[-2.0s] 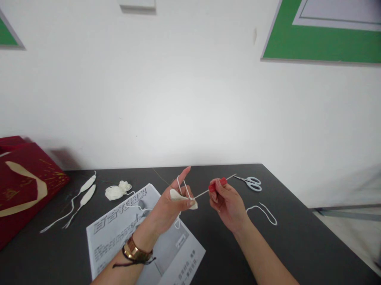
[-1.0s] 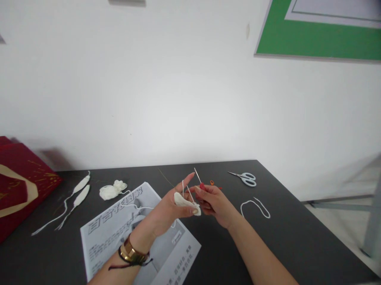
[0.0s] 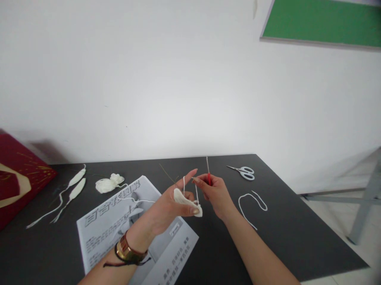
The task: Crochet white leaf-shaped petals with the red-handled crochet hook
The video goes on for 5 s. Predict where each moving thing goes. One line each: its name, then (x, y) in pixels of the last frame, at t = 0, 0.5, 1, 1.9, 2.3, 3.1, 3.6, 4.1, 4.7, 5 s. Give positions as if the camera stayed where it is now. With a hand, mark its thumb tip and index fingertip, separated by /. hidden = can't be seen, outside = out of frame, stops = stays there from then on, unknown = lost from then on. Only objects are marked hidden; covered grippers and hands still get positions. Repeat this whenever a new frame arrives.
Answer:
red-handled crochet hook: (209, 179) (209, 180) (206, 180) (240, 179) (226, 186) (224, 181) (222, 180) (215, 179) (209, 179) (203, 182)
white crocheted petal with working yarn: (186, 202) (187, 204) (187, 204) (174, 185) (172, 184) (173, 185) (174, 186) stops
left hand: (199, 210)/(194, 171) (200, 216)/(196, 173) (201, 217)/(197, 174) (187, 183)/(188, 177) (183, 180)/(183, 175) (186, 182)/(185, 179) (186, 183)/(186, 179) (187, 183)/(187, 177) (187, 185)/(185, 174) (188, 185)/(180, 165)
right hand: (194, 178)/(195, 183) (196, 177)/(197, 182) (196, 178)/(197, 183) (246, 163)/(229, 176) (209, 180)/(208, 178) (213, 175)/(214, 180) (210, 175)/(212, 180) (206, 175)/(207, 179) (205, 174)/(200, 174) (193, 185)/(195, 179)

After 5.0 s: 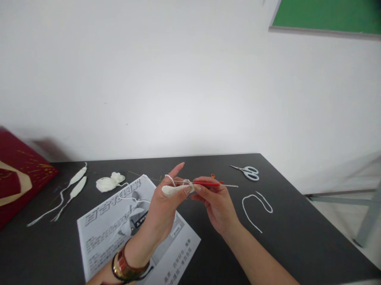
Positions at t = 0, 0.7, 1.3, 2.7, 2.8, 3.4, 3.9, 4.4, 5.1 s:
red-handled crochet hook: (207, 184) (224, 181) (216, 191) (219, 192) (219, 192) (223, 187) (225, 186) (227, 189) (222, 193)
white crocheted petal with working yarn: (177, 190) (199, 206) (199, 232) (212, 233) (213, 237) (239, 219) (231, 226) (209, 220) (198, 220)
left hand: (191, 186)/(182, 165) (158, 166)/(154, 175) (166, 176)/(168, 172) (206, 228)/(203, 230) (210, 231)/(204, 233) (232, 216)/(220, 228) (214, 197)/(215, 211) (202, 201)/(201, 218) (201, 196)/(197, 208)
right hand: (196, 186)/(198, 180) (211, 185)/(214, 182) (207, 205)/(209, 197) (208, 205)/(212, 196) (211, 205)/(214, 196) (221, 191)/(218, 188) (221, 192)/(220, 187) (214, 196)/(220, 191) (207, 200)/(212, 194)

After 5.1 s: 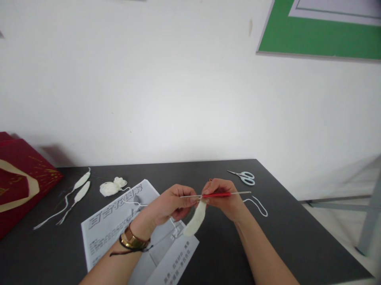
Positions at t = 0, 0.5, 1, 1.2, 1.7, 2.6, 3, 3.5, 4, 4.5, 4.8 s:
red-handled crochet hook: (217, 195) (218, 195) (215, 195) (216, 195) (216, 197) (219, 195) (217, 190) (210, 190) (211, 183) (221, 183) (222, 185)
white crocheted petal with working yarn: (196, 219) (202, 225) (199, 223) (198, 223) (201, 227) (203, 225) (195, 209) (190, 211) (190, 212) (188, 219) (186, 219)
left hand: (198, 198)/(194, 209) (197, 198)/(200, 203) (200, 200)/(196, 208) (196, 204)/(193, 213) (194, 179)/(197, 189) (189, 181)/(179, 202) (186, 200)/(202, 180) (201, 199)/(199, 177) (199, 199)/(198, 178) (200, 208)/(202, 186) (198, 208)/(201, 187)
right hand: (203, 202)/(208, 196) (205, 204)/(209, 197) (204, 202)/(207, 196) (204, 203)/(207, 196) (205, 205)/(208, 198) (207, 204)/(210, 196) (203, 194)/(207, 190) (200, 194)/(201, 191) (208, 180)/(205, 185) (216, 182)/(215, 189) (216, 185)/(216, 190)

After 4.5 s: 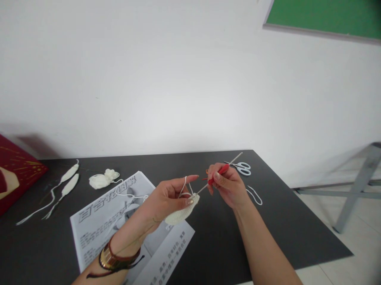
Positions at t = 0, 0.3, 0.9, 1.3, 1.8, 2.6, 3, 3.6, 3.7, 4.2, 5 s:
red-handled crochet hook: (218, 174) (220, 176) (217, 185) (215, 187) (213, 197) (213, 205) (208, 209) (203, 212) (203, 212) (215, 201) (205, 209)
white crocheted petal with working yarn: (183, 211) (181, 212) (178, 204) (180, 198) (182, 195) (184, 195) (177, 196) (174, 196) (175, 195) (193, 192) (189, 180)
left hand: (196, 200)/(199, 177) (194, 200)/(197, 178) (191, 192)/(188, 172) (189, 183)/(182, 167) (188, 179)/(183, 164) (186, 190)/(188, 165) (181, 181)/(188, 174) (178, 177)/(179, 166) (178, 177)/(179, 165) (184, 181)/(181, 157) (183, 186)/(185, 163)
right hand: (214, 173)/(213, 180) (214, 176)/(213, 181) (201, 189)/(200, 190) (202, 188)/(199, 187) (200, 194)/(194, 190) (201, 198)/(194, 193) (197, 203)/(188, 198) (195, 207)/(186, 200) (196, 207)/(187, 200) (201, 197)/(196, 191) (192, 200)/(186, 190)

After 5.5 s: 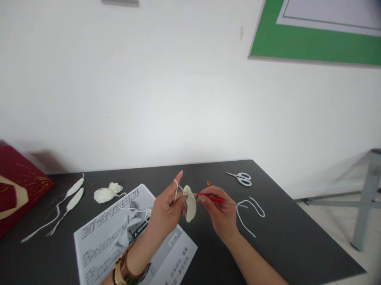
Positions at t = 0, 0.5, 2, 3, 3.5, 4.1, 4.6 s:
red-handled crochet hook: (213, 199) (209, 211) (226, 203) (209, 193) (208, 194) (210, 195) (211, 196)
white crocheted petal with working yarn: (190, 204) (184, 205) (175, 231) (181, 211) (181, 219) (184, 208) (184, 204)
left hand: (189, 193)/(180, 172) (186, 194)/(185, 175) (187, 220)/(197, 201) (187, 200)/(188, 196) (192, 205)/(191, 193) (189, 198)/(184, 182) (188, 196)/(187, 199)
right hand: (202, 198)/(201, 194) (201, 210)/(195, 204) (220, 199)/(223, 207) (208, 186)/(207, 193) (205, 190)/(202, 193) (207, 191)/(205, 192) (205, 193)/(202, 195)

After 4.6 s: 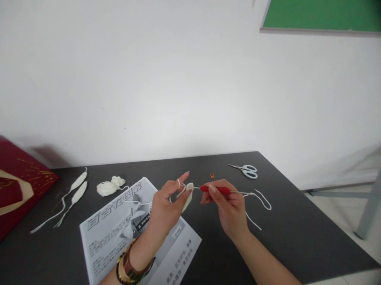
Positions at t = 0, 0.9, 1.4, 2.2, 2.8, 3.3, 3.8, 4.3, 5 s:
red-handled crochet hook: (216, 190) (215, 201) (219, 191) (222, 191) (222, 189) (220, 186) (218, 186) (217, 188) (220, 196)
white crocheted petal with working yarn: (187, 199) (185, 203) (182, 204) (183, 208) (190, 210) (190, 212) (184, 205) (177, 215) (165, 228)
left hand: (191, 190)/(190, 194) (189, 189)/(187, 174) (189, 190)/(189, 178) (184, 190)/(187, 181) (188, 200)/(192, 174) (189, 216)/(196, 180) (191, 193)/(189, 173) (188, 198)/(191, 176) (178, 221)/(198, 195)
right hand: (210, 187)/(206, 189) (207, 200)/(204, 195) (214, 193)/(212, 188) (218, 190)/(216, 188) (219, 188)/(217, 187) (218, 183)/(216, 185) (216, 183)/(213, 185) (215, 186)/(211, 188) (218, 197)/(216, 197)

